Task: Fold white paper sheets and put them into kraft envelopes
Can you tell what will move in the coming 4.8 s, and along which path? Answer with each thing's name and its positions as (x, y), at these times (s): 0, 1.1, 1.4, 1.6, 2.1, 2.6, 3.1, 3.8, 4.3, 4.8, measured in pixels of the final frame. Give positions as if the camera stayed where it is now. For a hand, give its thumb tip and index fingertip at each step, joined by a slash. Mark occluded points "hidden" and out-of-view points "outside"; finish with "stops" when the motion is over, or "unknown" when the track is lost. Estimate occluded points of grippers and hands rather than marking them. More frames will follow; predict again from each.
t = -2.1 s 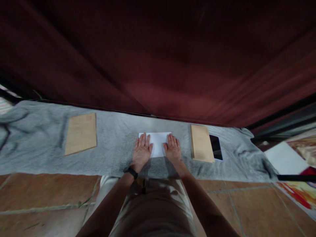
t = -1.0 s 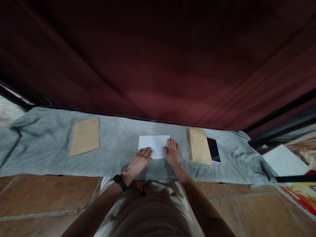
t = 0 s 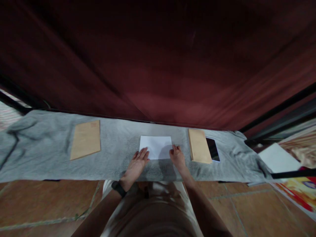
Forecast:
folded white paper sheet: (156, 147) (156, 147) (157, 147) (157, 147) (162, 145) (155, 141) (160, 146) stops
left hand: (147, 159)/(149, 153) (151, 147)/(150, 138) (151, 148)/(148, 139) (151, 148)/(148, 139) (163, 155)/(161, 141) (154, 142)/(155, 140) (148, 152)/(144, 143) (160, 148)/(160, 142) (160, 146)/(159, 138) (157, 146)/(157, 139)
right hand: (172, 151)/(172, 147) (163, 146)/(165, 139) (172, 147)/(173, 142) (172, 149)/(172, 146) (170, 143)/(169, 146) (172, 147)/(168, 147) (173, 149)/(172, 148) (162, 151)/(161, 143) (163, 150)/(163, 142) (162, 146)/(163, 139)

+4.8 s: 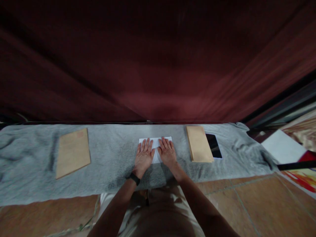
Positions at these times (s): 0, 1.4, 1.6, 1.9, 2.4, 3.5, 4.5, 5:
folded white paper sheet: (156, 149) (157, 148) (158, 147) (166, 128) (156, 158) (158, 155) (157, 152) (157, 152)
left hand: (153, 150)/(153, 141) (154, 151)/(151, 142) (149, 154)/(143, 145) (143, 158)/(138, 148) (144, 174)/(149, 161) (146, 161)/(147, 163) (146, 152)/(144, 153) (146, 152)/(143, 152)
right hand: (159, 148)/(159, 140) (171, 151)/(173, 155) (172, 148)/(174, 151) (182, 137)/(180, 136) (165, 175)/(160, 174) (169, 158)/(168, 159) (167, 150)/(170, 152) (168, 149)/(170, 147)

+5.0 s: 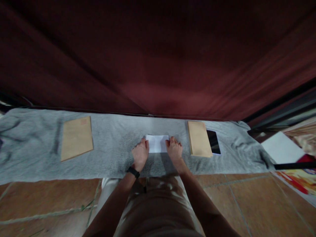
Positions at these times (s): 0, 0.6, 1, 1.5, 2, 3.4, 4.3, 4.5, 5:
left hand: (146, 143)/(144, 143) (147, 142)/(146, 142) (147, 142)/(146, 141) (157, 147)/(155, 138) (160, 147)/(154, 137) (150, 147)/(144, 137) (160, 151)/(160, 142) (158, 150)/(157, 141) (151, 148)/(148, 141)
right hand: (168, 141)/(170, 140) (157, 147)/(159, 139) (157, 147)/(159, 138) (159, 147)/(159, 138) (167, 145)/(168, 137) (163, 136)/(160, 135) (164, 148)/(159, 143) (161, 146)/(160, 139) (162, 144)/(165, 136)

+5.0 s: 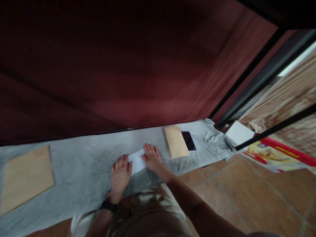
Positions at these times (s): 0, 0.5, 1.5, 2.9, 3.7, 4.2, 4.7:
folded white paper sheet: (137, 161) (136, 163) (139, 161) (139, 159) (137, 160) (137, 162) (142, 149)
left hand: (131, 163)/(128, 156) (129, 156)/(127, 157) (127, 158)/(129, 153) (131, 169)/(127, 159) (131, 168)/(125, 160) (128, 165)/(125, 159) (126, 159)/(128, 156)
right hand: (143, 156)/(145, 147) (143, 156)/(145, 146) (138, 168)/(133, 160) (134, 166)/(132, 158) (140, 169)/(139, 159) (138, 173)/(140, 159) (145, 155)/(139, 153)

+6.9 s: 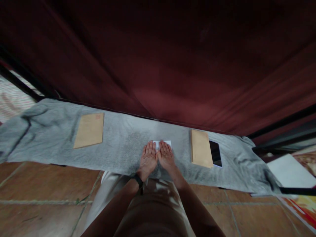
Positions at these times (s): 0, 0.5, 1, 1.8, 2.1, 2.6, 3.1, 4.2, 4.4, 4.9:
folded white paper sheet: (159, 147) (158, 149) (161, 148) (162, 149) (159, 149) (160, 149) (160, 149) (172, 143) (169, 146) (162, 148)
left hand: (155, 153)/(154, 144) (154, 155)/(151, 145) (158, 153)/(156, 143) (157, 168)/(157, 157) (159, 167)/(157, 155) (159, 166)/(158, 155) (165, 160)/(165, 150) (157, 143)/(156, 140) (158, 149)/(154, 142) (151, 147)/(154, 139)
right hand: (158, 152)/(159, 143) (164, 152)/(167, 144) (164, 153)/(167, 144) (149, 154)/(147, 148) (161, 150)/(162, 142) (167, 160)/(166, 151) (168, 163)/(167, 153) (172, 149)/(168, 147) (172, 150)/(169, 148) (169, 153)/(168, 145)

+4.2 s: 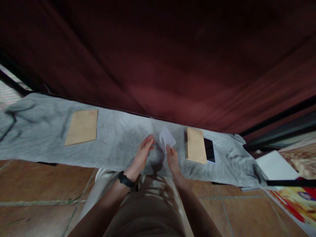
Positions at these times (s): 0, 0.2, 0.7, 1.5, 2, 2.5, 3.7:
folded white paper sheet: (167, 140) (164, 143) (157, 146) (158, 145) (157, 146) (167, 138) (170, 149)
left hand: (152, 140)/(152, 137) (154, 146)/(150, 139) (146, 144)/(149, 136) (153, 149)/(150, 140) (150, 146)/(147, 138) (154, 141)/(151, 136) unknown
right hand: (167, 146)/(163, 144) (167, 146)/(164, 145) (165, 150)/(164, 143) (162, 151)/(166, 142) (162, 151)/(165, 142) (169, 143)/(167, 142) (171, 158)/(171, 149)

